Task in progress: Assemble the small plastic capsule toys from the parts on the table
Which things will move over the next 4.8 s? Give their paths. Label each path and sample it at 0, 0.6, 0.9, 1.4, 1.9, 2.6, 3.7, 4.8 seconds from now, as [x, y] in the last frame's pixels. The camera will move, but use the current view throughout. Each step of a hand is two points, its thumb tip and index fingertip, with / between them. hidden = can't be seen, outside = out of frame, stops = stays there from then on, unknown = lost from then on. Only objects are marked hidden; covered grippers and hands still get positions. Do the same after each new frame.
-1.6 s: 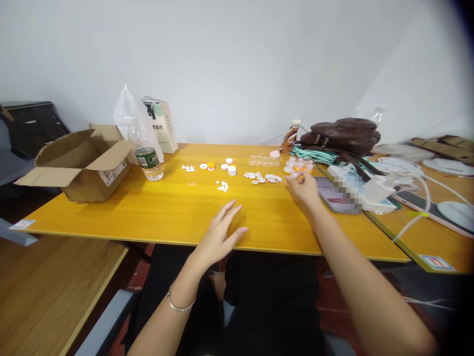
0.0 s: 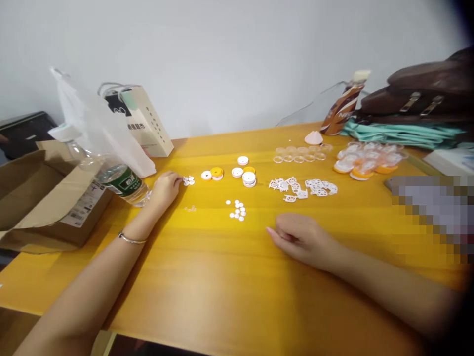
white round toy base: [207, 175] [207, 175] [207, 175] [206, 174] [204, 173] [235, 200] [261, 241] [259, 240]
small white gear with axle: [182, 180] [224, 211] [259, 238] [260, 239] [260, 238] [260, 239] hidden hidden
left hand: [181, 180]/[183, 181] [254, 236]/[263, 233] [257, 241]/[269, 233] [219, 184]/[220, 174] [209, 176]/[205, 166] [237, 206]/[239, 195] [265, 254]/[268, 235] [218, 201]/[223, 198]
right hand: [272, 229]/[295, 241] [269, 245]/[266, 234] [267, 245]/[265, 238] [267, 241]/[262, 237] [266, 241]/[264, 237] [268, 243]/[267, 237] [267, 241]/[271, 241] [265, 246]/[259, 237]

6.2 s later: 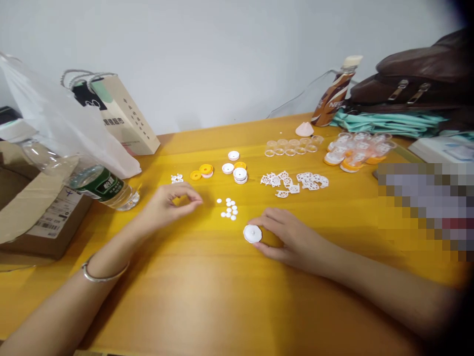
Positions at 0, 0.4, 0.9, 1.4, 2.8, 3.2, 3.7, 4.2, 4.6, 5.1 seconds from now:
left hand: [199, 204]/[201, 205] [245, 232]/[250, 234] [248, 236]/[251, 237] [243, 245]/[246, 241] [243, 242]/[251, 234] [240, 242]/[250, 235] [240, 242]/[251, 236] [239, 243]/[247, 239] [236, 236]/[246, 229] [226, 207]/[232, 204]
right hand: [258, 241]/[251, 234] [256, 243]/[249, 233] [255, 244]/[248, 233] [256, 246]/[249, 231] [259, 240]/[250, 230] [262, 238]/[253, 239] [261, 239]/[252, 238] [261, 240]/[251, 242] [258, 244]/[257, 241] [256, 244]/[256, 241]

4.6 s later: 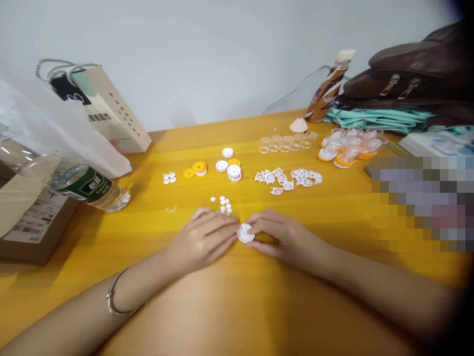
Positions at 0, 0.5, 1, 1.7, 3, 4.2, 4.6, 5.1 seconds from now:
small white gear: hidden [222, 202] [222, 203] [243, 227] hidden hidden hidden hidden
left hand: [230, 235]/[240, 228] [220, 205]/[226, 202] [222, 207]/[225, 206] [238, 230]/[240, 231] [219, 213]/[222, 213] [244, 245]/[249, 229] stops

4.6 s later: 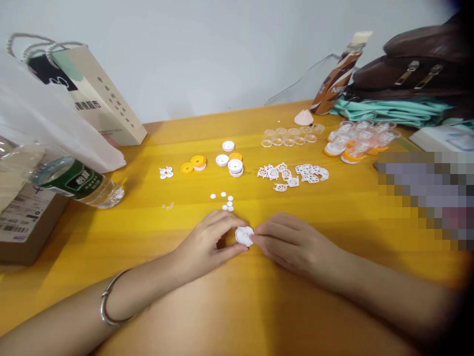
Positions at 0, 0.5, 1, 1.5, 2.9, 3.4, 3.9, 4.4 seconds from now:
white round toy base: [244, 236] [244, 236] [246, 237] [253, 236] [252, 230] stops
left hand: [247, 246]/[251, 229] [248, 247]/[250, 228] [244, 248]/[254, 229] [242, 245]/[256, 227] [246, 236]/[248, 230] [246, 235]/[247, 230] [244, 240]/[246, 236] [243, 241]/[250, 230]
right hand: [263, 245]/[254, 244] [260, 245]/[257, 249] [263, 231]/[259, 237] [257, 238]/[248, 221] [252, 232]/[263, 229] [252, 234]/[260, 232] [252, 231]/[260, 228] [254, 230]/[257, 227]

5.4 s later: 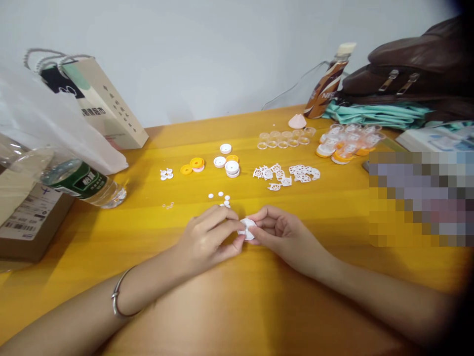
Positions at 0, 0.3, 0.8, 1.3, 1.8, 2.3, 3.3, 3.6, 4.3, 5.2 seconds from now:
orange round cap: [233, 158] [233, 158] [233, 158] [233, 158] [232, 157] [219, 209] [236, 224] [242, 230] [241, 234] [239, 236]
left hand: [241, 237]/[247, 230] [239, 238]/[244, 234] [239, 235]/[245, 229] [223, 161]/[234, 156] [228, 160]/[240, 158] [210, 215]/[222, 196] [233, 233]/[238, 214] [239, 243]/[246, 222] [245, 249]/[247, 224] [242, 249]/[250, 226]
right hand: [247, 229]/[251, 225] [249, 225]/[252, 224] [253, 221]/[250, 211] [248, 233]/[247, 214] [250, 233]/[246, 213] [249, 236]/[243, 215] [248, 242]/[253, 228] [248, 247]/[253, 233] [249, 245]/[248, 233] [246, 245]/[243, 228]

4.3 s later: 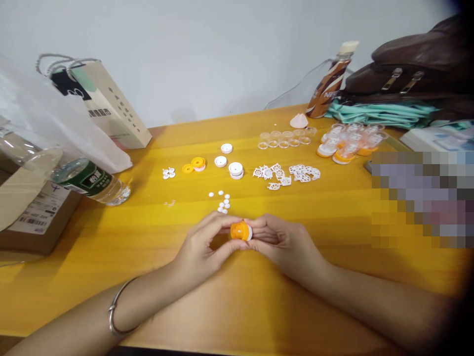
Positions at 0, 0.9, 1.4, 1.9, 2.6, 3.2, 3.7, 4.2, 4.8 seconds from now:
white round toy base: [249, 232] [246, 231] [237, 244] stops
orange round cap: [239, 231] [236, 233] [235, 237] [232, 237] [230, 238] stops
white lattice piece: hidden hidden hidden [304, 176] [247, 242] [235, 219] [235, 219] [235, 216] [240, 225]
white lattice piece: hidden hidden hidden hidden [281, 180] [281, 182] [282, 184] [280, 180] [250, 220]
left hand: [243, 246]/[245, 222] [240, 246]/[248, 224] [237, 245]/[249, 229] [238, 245]/[246, 226] [237, 247]/[250, 237] [224, 224]/[231, 222] [223, 225]/[231, 222] [224, 224]/[231, 220] [229, 233]/[235, 223]
right hand: [247, 242]/[246, 231] [244, 242]/[242, 226] [274, 190]/[272, 189] [300, 177]/[296, 176] [242, 236]/[245, 223] [285, 186]/[277, 186] [281, 185]/[281, 189] [281, 183]/[279, 172] [257, 224]/[255, 214]

